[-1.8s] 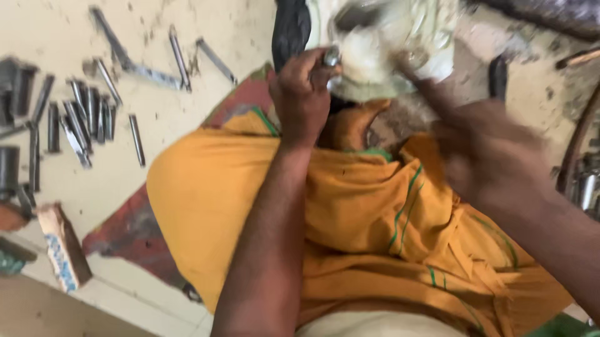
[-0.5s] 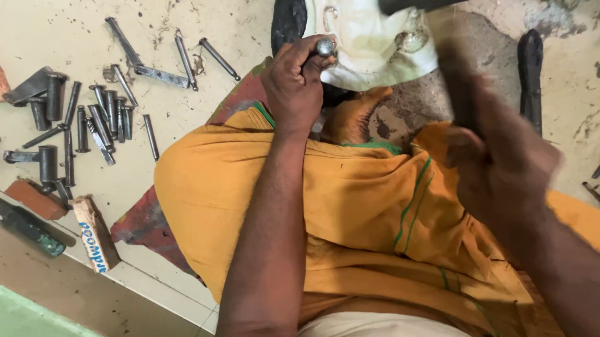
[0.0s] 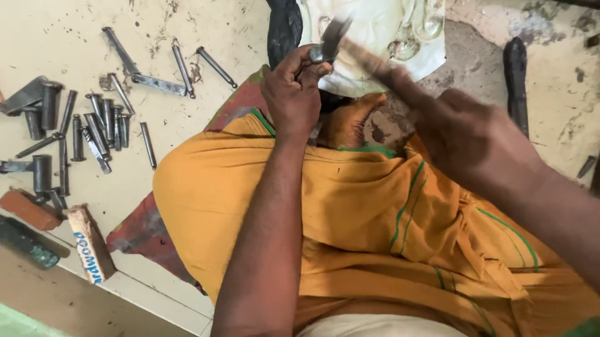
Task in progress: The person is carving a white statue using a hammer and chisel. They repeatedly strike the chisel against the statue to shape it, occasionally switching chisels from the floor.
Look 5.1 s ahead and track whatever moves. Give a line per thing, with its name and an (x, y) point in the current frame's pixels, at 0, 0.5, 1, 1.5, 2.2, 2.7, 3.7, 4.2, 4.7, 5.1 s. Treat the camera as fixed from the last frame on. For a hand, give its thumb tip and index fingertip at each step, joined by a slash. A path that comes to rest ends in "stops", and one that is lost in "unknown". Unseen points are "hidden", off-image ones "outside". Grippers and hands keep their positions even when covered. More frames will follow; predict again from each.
wooden-handled hammer: (389, 75) (389, 68) (466, 141) (446, 187) (430, 116) (447, 108) (500, 85) (398, 67) (386, 32) (421, 53)
thick flat-headed steel chisel: (317, 57) (321, 61) (173, 58) (134, 152) (156, 172) stops
slim round-tipped steel chisel: (183, 70) (183, 70) (183, 70) (183, 70) (183, 70) (234, 64) (348, 50) (360, 49) (374, 47) (369, 47)
left hand: (328, 54)/(323, 43) (322, 69)/(323, 57) (203, 71)/(193, 61) (139, 158)/(117, 162) (93, 163)/(84, 159) (187, 77)/(173, 68) (362, 55)/(358, 46) (373, 52)/(374, 43) (380, 50)/(379, 42) (374, 52)/(375, 42)
right hand: (416, 125)/(395, 72) (415, 118)/(382, 52) (458, 170)/(462, 157) (424, 129)/(428, 133) (390, 59)/(390, 66) (434, 127)/(437, 121) (495, 159)/(521, 101) (461, 120)/(438, 77) (444, 101)/(400, 59) (483, 110)/(463, 76)

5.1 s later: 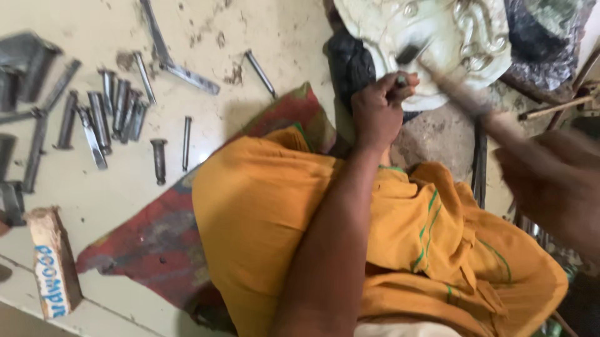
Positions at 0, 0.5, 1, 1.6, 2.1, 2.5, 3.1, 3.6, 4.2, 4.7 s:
wooden-handled hammer: (464, 101) (513, 95) (468, 113) (486, 117) (464, 128) (508, 127) (538, 140) (537, 141) (566, 180) (501, 159)
slim round-tipped steel chisel: (401, 81) (415, 87) (418, 86) (434, 82) (440, 92) (441, 90) (454, 88) (459, 88) (472, 54) (519, 98)
left hand: (407, 88)/(412, 79) (397, 95)/(416, 81) (410, 88)/(417, 85) (415, 82)/(422, 81) (407, 92)/(422, 83) (407, 91)/(417, 88) (409, 95)/(417, 91) (411, 89)/(420, 84) (412, 62)/(409, 59) (444, 96)/(457, 82)
right hand: (508, 163)/(504, 131) (513, 171)/(512, 133) (503, 189)/(507, 149) (505, 186)/(509, 158) (500, 204)/(505, 158) (504, 193)/(511, 158) (506, 198)/(518, 165) (506, 197)/(514, 169) (535, 222)/(566, 194) (481, 197)/(508, 167)

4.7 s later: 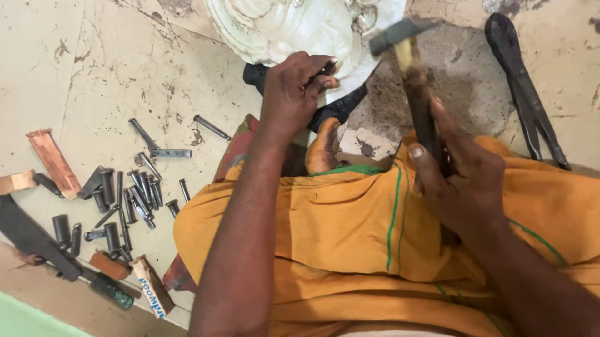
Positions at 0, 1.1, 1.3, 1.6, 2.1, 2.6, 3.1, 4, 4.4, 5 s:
wooden-handled hammer: (419, 103) (446, 92) (408, 100) (423, 96) (409, 84) (391, 82) (361, 73) (330, 81) (352, 86) (330, 95)
slim round-tipped steel chisel: (328, 67) (334, 66) (326, 76) (331, 73) (321, 80) (319, 80) (315, 78) (322, 84) (326, 79) (322, 88)
left hand: (332, 74)/(330, 57) (339, 77)/(332, 63) (338, 72)/(334, 57) (328, 84)/(327, 74) (318, 82)/(320, 71) (322, 83)/(320, 75) (322, 71)/(320, 66) (324, 87)/(323, 80) (328, 80)/(328, 73) (325, 79)/(324, 73)
right hand: (417, 155)/(434, 108) (418, 142)/(423, 124) (417, 148)/(431, 104) (414, 151)/(417, 125) (406, 139)/(404, 109) (401, 128)/(392, 97) (386, 111)/(369, 69) (382, 130)/(365, 91) (389, 126)/(376, 89) (398, 116)/(386, 81)

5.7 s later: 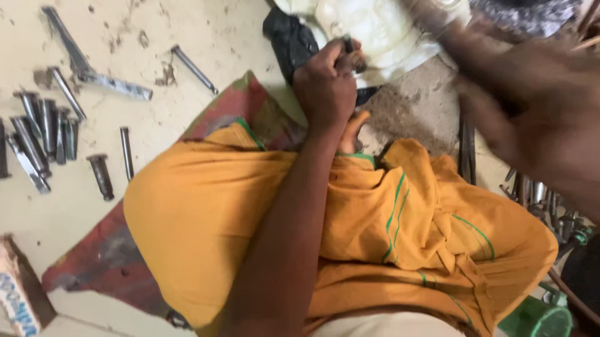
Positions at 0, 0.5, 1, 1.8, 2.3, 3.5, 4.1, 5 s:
wooden-handled hammer: (455, 42) (483, 37) (395, 33) (358, 68) (358, 59) (349, 16) (358, 32) (422, 170)
slim round-tipped steel chisel: (351, 49) (332, 47) (336, 61) (329, 60) (328, 53) (332, 55) (326, 55) (278, 30)
left hand: (345, 56)/(348, 52) (342, 56)/(323, 37) (348, 60)/(312, 34) (345, 61)/(298, 29) (348, 56)/(300, 26) (335, 52)/(291, 18) (333, 54)/(291, 17) (294, 40)/(271, 2)
right hand: (445, 117)/(434, 82) (461, 81)/(450, 15) (450, 106)/(435, 53) (421, 98)/(384, 62) (422, 106)/(386, 69) (397, 68)/(354, 35) (401, 83)/(373, 41) (424, 195)/(431, 168)

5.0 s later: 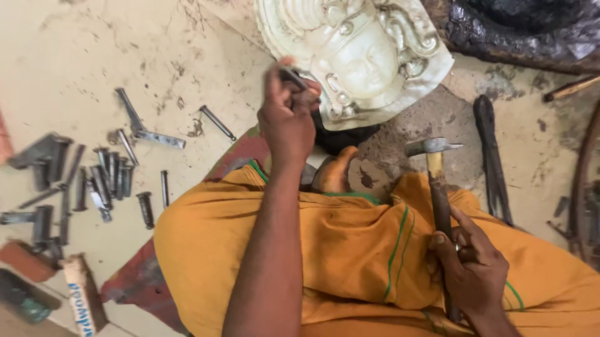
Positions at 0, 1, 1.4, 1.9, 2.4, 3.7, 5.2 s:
wooden-handled hammer: (441, 211) (513, 160) (438, 162) (417, 166) (443, 149) (483, 205) (469, 78)
white embossed deity face statue: (349, 36) (349, 36) (349, 36) (349, 36) (349, 36) (349, 36) (363, 46)
slim round-tipped steel chisel: (298, 81) (383, 106) (368, 110) (359, 116) (368, 106) (249, 62) (265, 60)
left hand: (311, 89)/(293, 60) (369, 118)/(379, 104) (368, 107)/(375, 101) (370, 107)/(377, 100) (370, 104)/(382, 95) (256, 61)/(255, 58) (272, 59)/(273, 70)
right hand: (441, 236)/(452, 209) (483, 197)/(517, 173) (433, 199)/(453, 169) (423, 204)/(439, 182) (436, 187)/(463, 157) (451, 230)/(461, 230) (431, 99)/(460, 91)

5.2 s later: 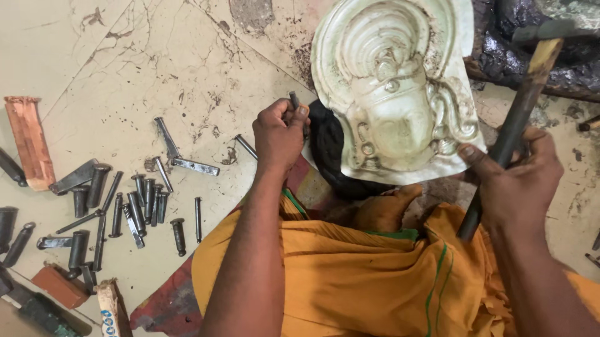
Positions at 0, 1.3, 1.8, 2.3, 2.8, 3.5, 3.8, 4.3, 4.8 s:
wooden-handled hammer: (514, 126) (531, 92) (424, 256) (446, 247) (422, 217) (425, 197) (425, 189) stops
white embossed deity face statue: (394, 86) (369, 88) (361, 90) stops
slim round-tipped steel chisel: (298, 109) (310, 151) (259, 113) (254, 130) (232, 153) (204, 182) stops
left hand: (305, 107)/(305, 116) (315, 157)/(309, 162) (267, 100)/(268, 104) (263, 126)/(265, 129) (209, 188)/(193, 183) (115, 218)/(86, 191) (134, 200)/(123, 168) (144, 192)/(136, 179) (78, 206)/(58, 186)
right hand: (472, 146)/(504, 139) (494, 98)/(524, 77) (423, 294)/(424, 269) (443, 277)/(440, 265) (424, 249)/(425, 235) unknown

